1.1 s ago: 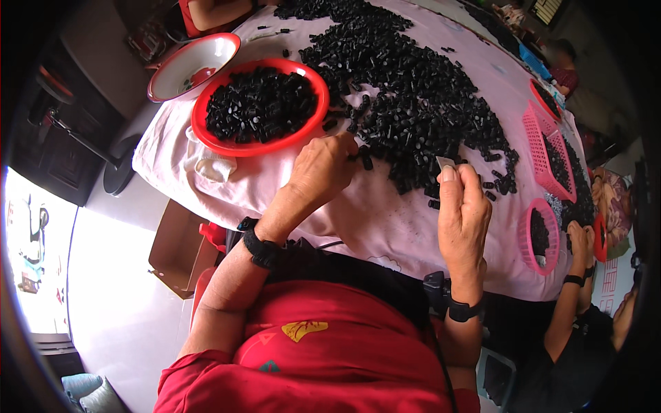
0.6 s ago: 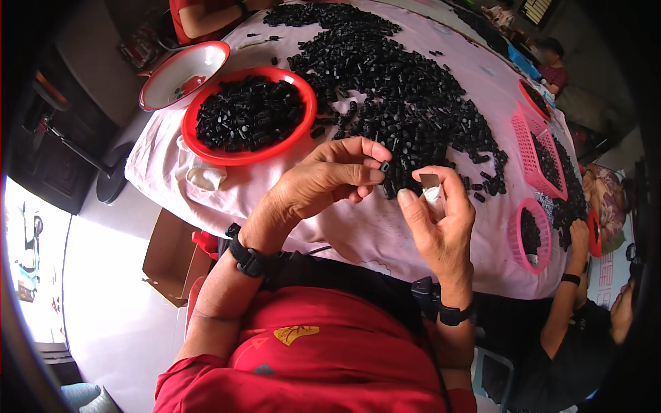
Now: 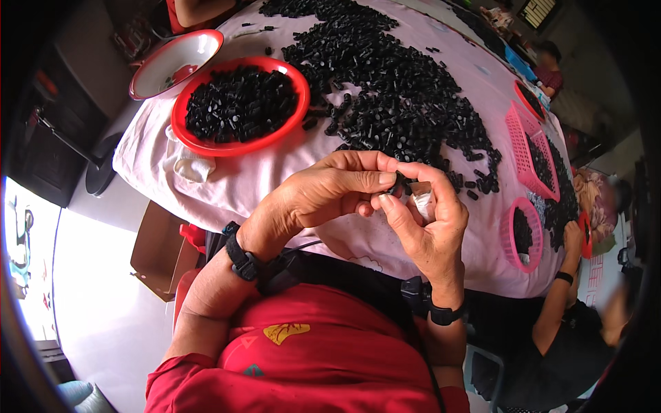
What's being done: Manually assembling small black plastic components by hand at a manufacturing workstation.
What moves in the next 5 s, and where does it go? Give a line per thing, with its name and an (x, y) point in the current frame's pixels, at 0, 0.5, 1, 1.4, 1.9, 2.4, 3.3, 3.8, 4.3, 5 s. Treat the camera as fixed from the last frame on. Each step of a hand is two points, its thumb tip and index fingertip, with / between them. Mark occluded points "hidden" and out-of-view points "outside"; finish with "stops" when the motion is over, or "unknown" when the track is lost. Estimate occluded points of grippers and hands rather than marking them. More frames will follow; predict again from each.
small metal blade with white wrapped grip: (421, 196) (433, 190) (444, 180) (429, 192) (423, 192) (422, 192) (420, 194) (418, 196) (423, 195) (415, 196)
left hand: (388, 175)/(401, 172) (392, 170)/(403, 174) (398, 183)/(406, 192) (392, 175)/(405, 178) (395, 178)/(406, 183) (394, 177)/(404, 182) (394, 179)/(402, 186) (394, 181)/(402, 187) (396, 181)/(404, 185) (393, 174)/(402, 179)
right hand: (388, 199)/(401, 167) (407, 189)/(406, 172) (419, 178)/(416, 179) (385, 201)/(418, 193) (383, 198)/(413, 196) (383, 196)/(415, 198) (381, 200)/(417, 204) (381, 200)/(415, 206) (383, 200)/(417, 203) (378, 201)/(412, 203)

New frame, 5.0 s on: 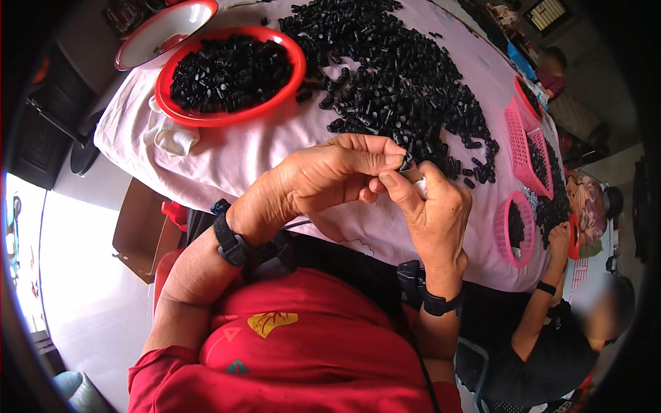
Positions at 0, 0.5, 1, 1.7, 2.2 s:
small metal blade with white wrapped grip: (416, 181) (443, 184) (424, 184) (420, 176) (419, 177)
right hand: (377, 183)/(412, 188) (409, 170)/(416, 160) (390, 175)/(408, 176) (379, 180)/(417, 187) (378, 179)/(416, 188)

